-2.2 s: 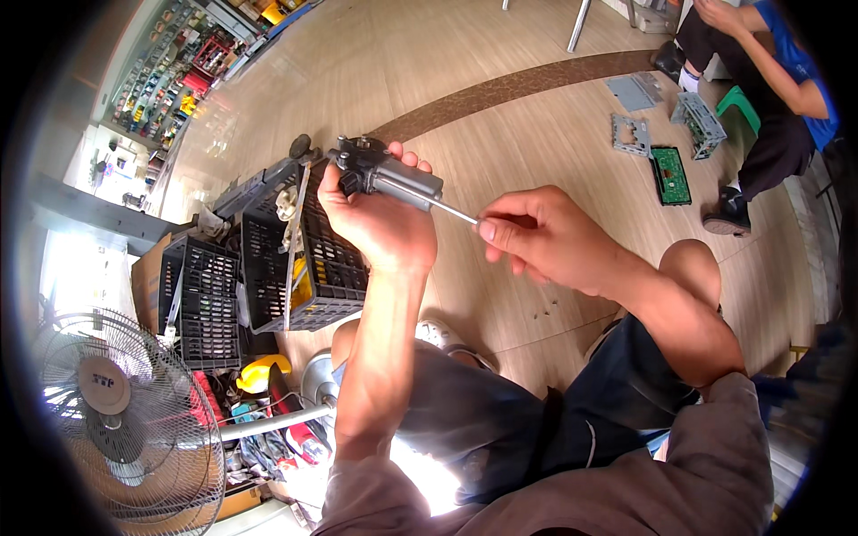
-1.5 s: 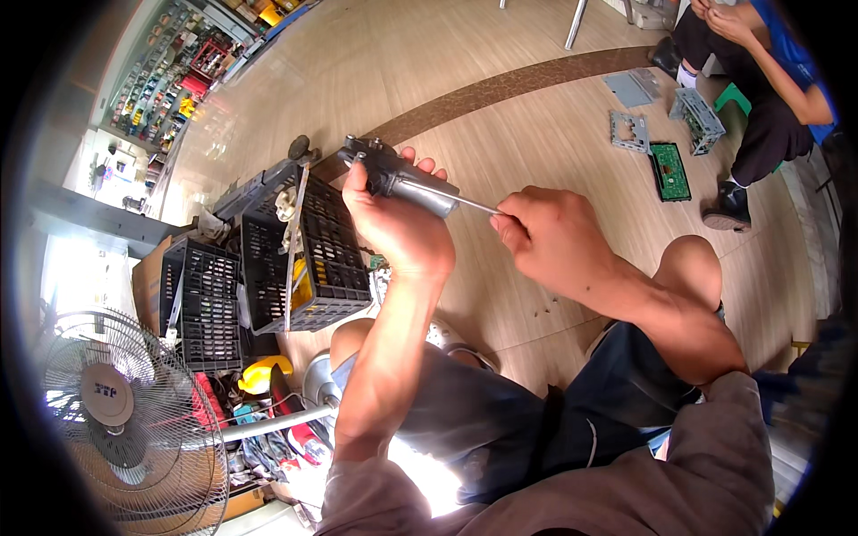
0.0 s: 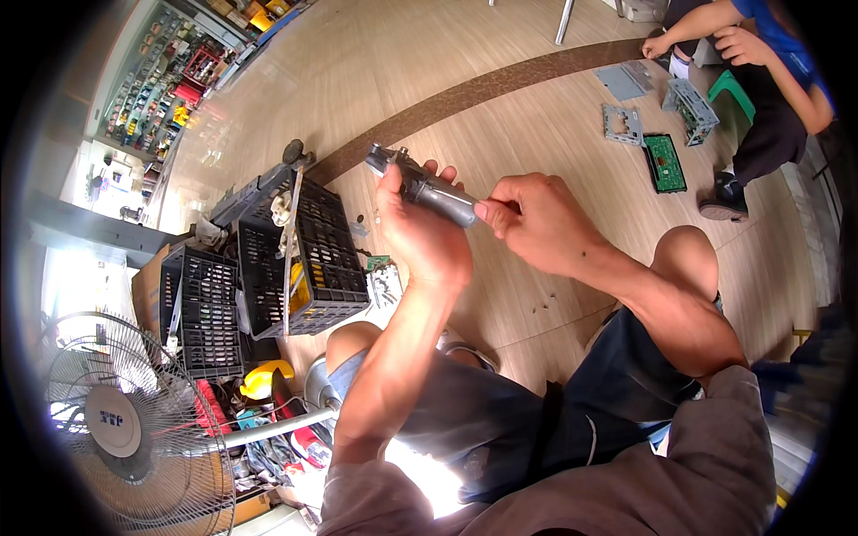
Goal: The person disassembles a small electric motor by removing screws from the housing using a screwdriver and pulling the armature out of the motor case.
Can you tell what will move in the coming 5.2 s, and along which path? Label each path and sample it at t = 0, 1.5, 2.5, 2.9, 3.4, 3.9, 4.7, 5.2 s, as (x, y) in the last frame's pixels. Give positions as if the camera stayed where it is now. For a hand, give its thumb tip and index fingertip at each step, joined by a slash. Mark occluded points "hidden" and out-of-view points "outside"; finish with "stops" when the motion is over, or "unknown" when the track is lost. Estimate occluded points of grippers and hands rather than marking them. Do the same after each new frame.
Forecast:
small electric motor with black gear housing: (421, 186) (441, 187) (377, 191) (367, 198) (373, 195) (352, 200) (325, 190) (368, 161)
red-handled screwdriver: (507, 212) (577, 235) hidden hidden (535, 195) hidden hidden (565, 52)
left hand: (385, 168)/(409, 161) (431, 179)/(452, 187) (382, 180)/(364, 183) (386, 187)/(369, 180) (340, 176)/(353, 166) (306, 191)/(349, 171) (272, 197)/(323, 147) (313, 160)/(370, 119)
right hand: (485, 207)/(499, 218) (491, 218)/(487, 203) (427, 196)/(419, 190) (428, 205)/(429, 199) (481, 146)/(486, 147) (562, 232)/(564, 234) (573, 219)/(576, 227) (533, 18)/(533, 49)

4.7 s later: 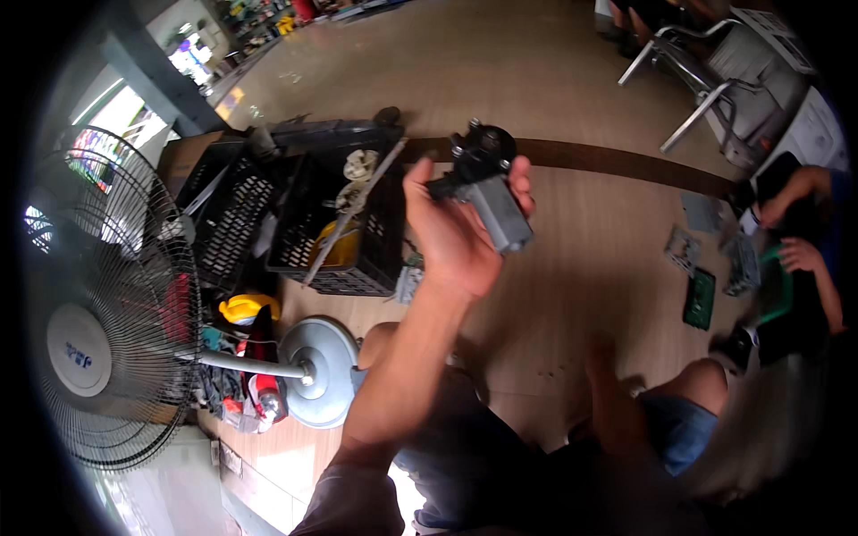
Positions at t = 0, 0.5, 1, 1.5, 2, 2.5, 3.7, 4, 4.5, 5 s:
small electric motor with black gear housing: (485, 184) (541, 186) (542, 191) (551, 195) (548, 195) (555, 193) (560, 197) (561, 197) (566, 185) (556, 188)
red-handled screwdriver: hidden (710, 195) (634, 296) (602, 307) (590, 307) (594, 303) (609, 298) (610, 299) (618, 271) (622, 281)
small metal screw: hidden hidden hidden (565, 206) (562, 205) (568, 199) (566, 201) (569, 199) (569, 184) (569, 189)
left hand: (429, 155)/(504, 145) (495, 152)/(562, 154) (503, 155)/(557, 166) (511, 160)/(563, 169) (509, 159)/(560, 168) (514, 156)/(569, 168) (536, 160)/(576, 182) (545, 164)/(579, 179) (544, 155)/(581, 164) (535, 158)/(567, 168)
right hand: (610, 313)/(609, 321) (705, 156)/(691, 178) (628, 315)/(629, 281) (603, 325)/(605, 292) (592, 325)/(591, 293) (610, 320)/(586, 298) (629, 300)/(596, 309) (625, 300)/(593, 305) (620, 296)/(625, 274) (637, 296)/(619, 292)

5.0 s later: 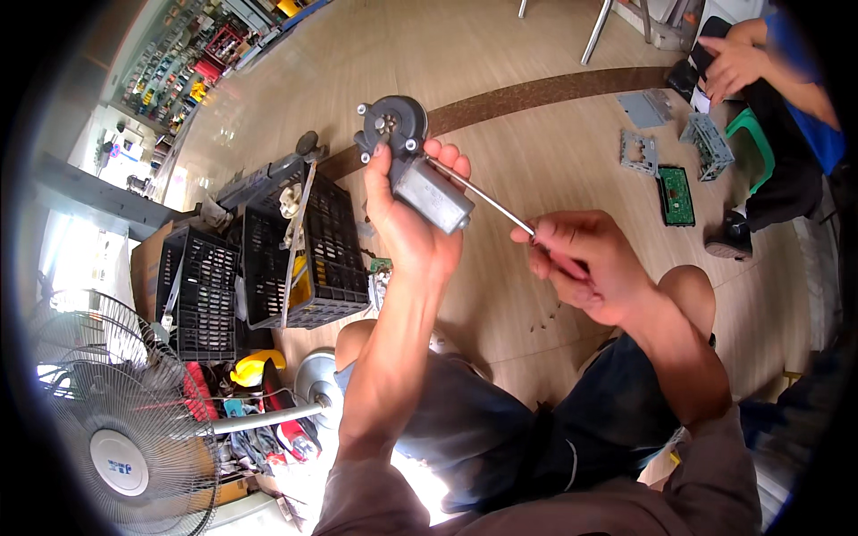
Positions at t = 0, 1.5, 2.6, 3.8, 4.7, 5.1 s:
small electric motor with black gear housing: (410, 163) (400, 177) (401, 178) (402, 179) (402, 188) (404, 189)
red-handled screwdriver: (520, 225) (506, 245) (502, 240) (502, 232) (504, 235) (503, 239)
left hand: (374, 148)/(414, 138) (368, 161)/(402, 151) (365, 163)/(403, 155) (367, 165)/(404, 155) (372, 170)/(405, 162) (371, 171)/(407, 164)
right hand: (544, 235)/(523, 237) (524, 232)/(500, 242) (506, 256)/(507, 229) (511, 243)/(509, 223) (527, 227)/(507, 228) (511, 250)/(512, 230)

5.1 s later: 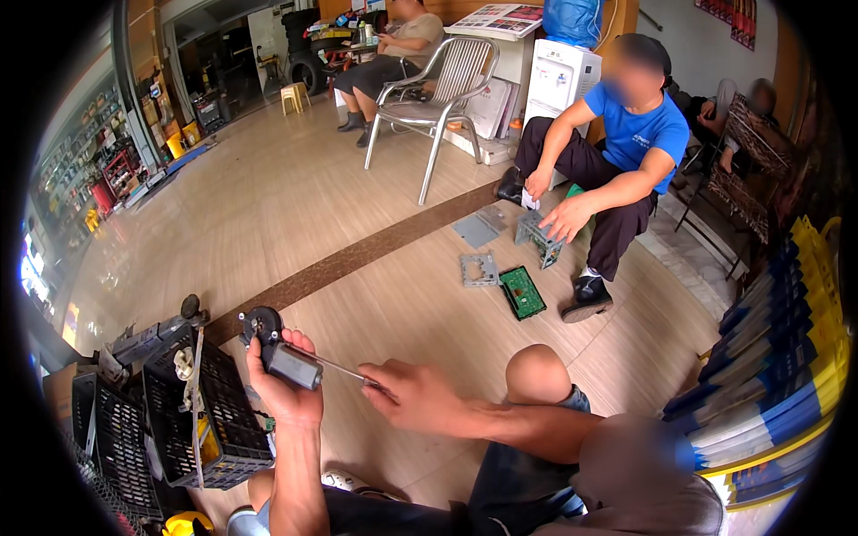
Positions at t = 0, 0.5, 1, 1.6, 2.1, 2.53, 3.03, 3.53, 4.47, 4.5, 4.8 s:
small electric motor with black gear housing: (277, 350) (279, 351) (280, 351) (280, 348) (294, 341) (289, 346) (289, 345) (288, 350) (293, 352) (294, 352) (312, 354)
red-handled screwdriver: (359, 377) (359, 376) (356, 374) (367, 370) (376, 365) (371, 368) (371, 368) (371, 368) (370, 374) (370, 373) (380, 377)
small metal screw: hidden hidden hidden hidden (302, 335) (297, 339) (299, 338) (299, 344) (304, 346) (305, 346) (324, 349)
left hand: (250, 337)/(276, 329) (252, 337)/(275, 329) (256, 338)/(279, 331) (255, 333)/(282, 325) (269, 329)/(294, 320) (262, 334)/(288, 325) (264, 333)/(291, 325) (265, 338)/(292, 328) (270, 340)/(297, 333) (271, 340)/(298, 333) (288, 342)/(316, 336)
right hand: (368, 383)/(365, 368) (365, 389)/(367, 376) (368, 389)/(373, 392) (372, 366)/(383, 372) (379, 368)/(385, 367) (380, 378)/(385, 366) (382, 376)/(387, 366) (384, 373)/(388, 368) (381, 381)/(391, 377) (382, 380)/(391, 376) (385, 380)/(395, 390)

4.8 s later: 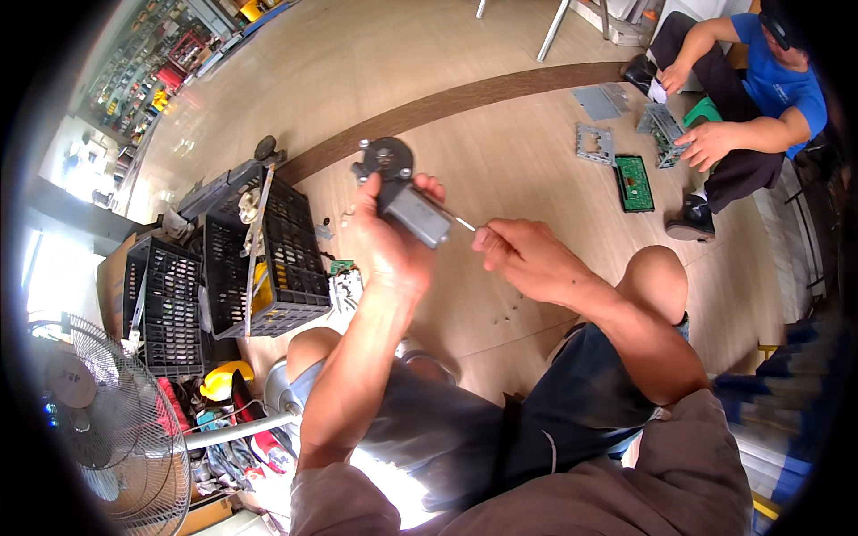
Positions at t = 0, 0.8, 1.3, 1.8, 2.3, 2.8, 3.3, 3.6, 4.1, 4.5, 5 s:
small electric motor with black gear housing: (399, 192) (458, 204) (457, 202) (455, 204) (446, 205) (417, 190) (328, 197) (356, 190) (330, 193) (341, 167) (366, 158)
red-handled screwdriver: (477, 232) (535, 267) (537, 264) (534, 267) (532, 263) (519, 240) hidden hidden hidden hidden (524, 226)
small metal screw: (416, 187) (479, 202) (478, 202) (474, 199) hidden hidden hidden hidden hidden hidden hidden
left hand: (371, 175)/(409, 170) (434, 187)/(471, 179) (431, 185)/(468, 176) (434, 186)/(474, 178) (422, 188)/(457, 174) (392, 170)/(424, 162) (295, 172)/(331, 164) (311, 169)/(356, 155) (263, 190)/(323, 153) (282, 166)/(326, 132) (313, 156)/(350, 125)
right hand: (483, 236)/(490, 251) (478, 201)/(470, 219) (477, 203)/(474, 210) (481, 200)/(473, 216) (475, 198)/(471, 214) (465, 186)/(470, 199) (512, 311)/(513, 304) (526, 312)/(526, 312) (517, 304)/(519, 307) (521, 230)/(528, 233) (447, 147)/(454, 178)

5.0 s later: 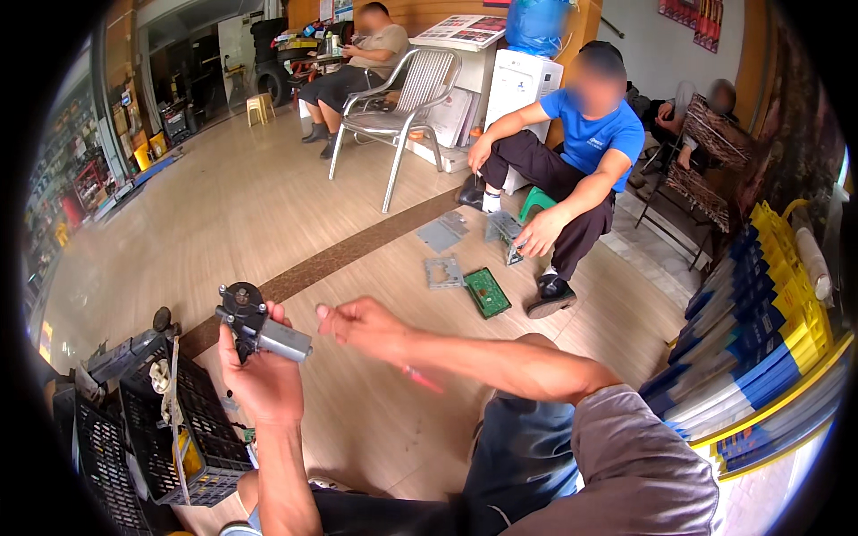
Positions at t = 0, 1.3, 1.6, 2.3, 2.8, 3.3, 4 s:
small electric motor with black gear housing: (261, 327) (331, 376) (273, 355) (271, 351) (259, 338) (281, 324) (282, 330)
red-handled screwdriver: (391, 358) hidden (395, 388) (358, 351) (387, 276) (370, 299) (355, 318)
left hand: (223, 327)/(246, 301) (300, 351)/(316, 358) (245, 339)/(259, 342) (236, 333)/(252, 336) (230, 328)/(249, 329) (249, 316)/(266, 316) (249, 312)/(267, 314)
right hand: (317, 310)/(329, 335) (334, 378)/(342, 362) (349, 300)/(348, 332) (366, 370)/(360, 367) (405, 292)/(389, 274) (423, 279)/(426, 251) (394, 297)/(398, 278)

